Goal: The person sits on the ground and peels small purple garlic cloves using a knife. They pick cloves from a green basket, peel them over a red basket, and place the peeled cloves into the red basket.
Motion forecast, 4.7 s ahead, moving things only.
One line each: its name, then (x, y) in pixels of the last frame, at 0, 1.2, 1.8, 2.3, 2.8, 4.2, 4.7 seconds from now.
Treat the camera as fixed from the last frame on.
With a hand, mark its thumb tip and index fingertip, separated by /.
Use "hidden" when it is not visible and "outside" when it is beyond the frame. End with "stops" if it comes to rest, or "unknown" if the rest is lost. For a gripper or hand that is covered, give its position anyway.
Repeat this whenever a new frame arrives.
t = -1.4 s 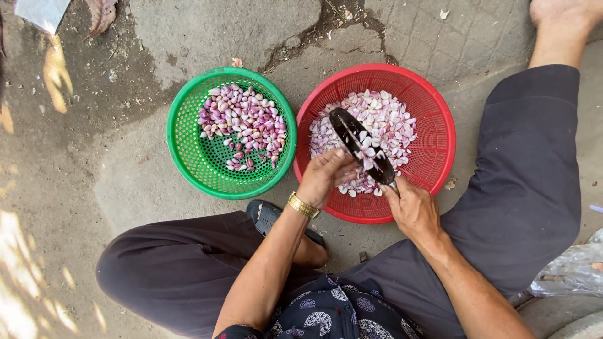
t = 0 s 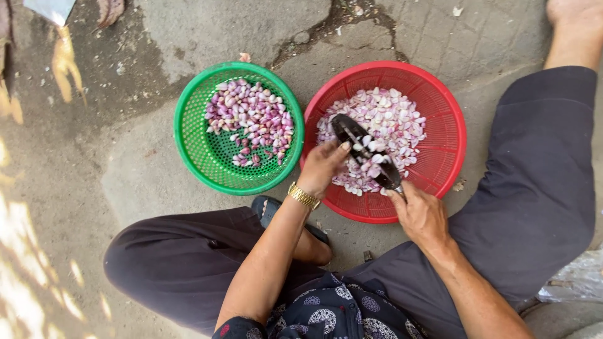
black slicing knife: (368, 153) (356, 165) (370, 146) (362, 159) (362, 160) (371, 143) (365, 147)
left hand: (350, 143)/(345, 143) (312, 129)/(336, 134) (342, 147)/(358, 153) (341, 150)/(346, 155) (342, 151)/(346, 149) (250, 148)/(250, 150) (261, 152)/(259, 149)
right hand: (392, 193)/(399, 194) (382, 201)/(391, 196) (395, 184)/(397, 187) (387, 198)/(396, 199) (388, 196)/(393, 199) (387, 184)/(397, 186) (386, 187)/(395, 183)

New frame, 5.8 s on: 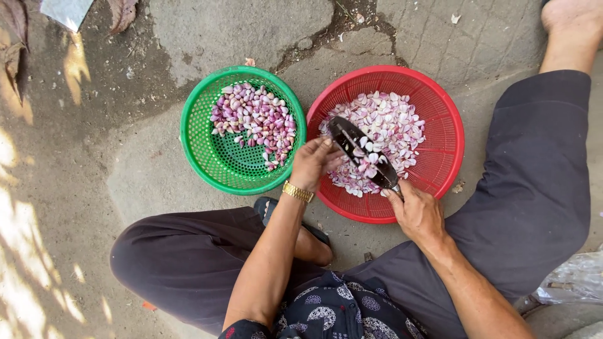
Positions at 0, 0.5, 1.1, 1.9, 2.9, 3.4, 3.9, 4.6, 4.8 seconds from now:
left hand: (327, 141)/(329, 139) (347, 149)/(357, 152) (348, 151)/(355, 153) (280, 148)/(278, 148) (281, 134)/(276, 137) (308, 129)/(312, 131) (342, 149)/(346, 145) (342, 150)/(346, 145) (345, 144)/(353, 150)

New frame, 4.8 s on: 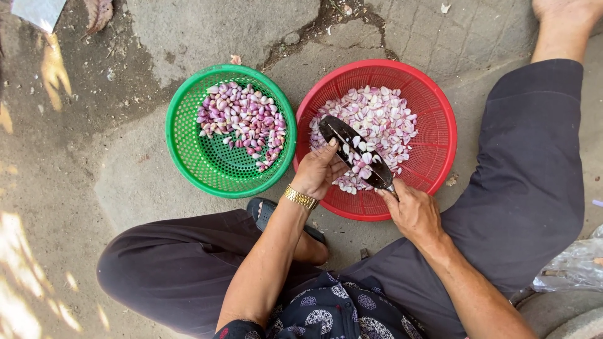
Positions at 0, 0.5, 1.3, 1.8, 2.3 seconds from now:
black slicing knife: (358, 154) (360, 152) (366, 143) (354, 161) (357, 156)
left hand: (335, 141)/(343, 146) (341, 142)/(347, 146) (268, 127)/(264, 129) (320, 133)/(334, 140) (336, 150)/(343, 143)

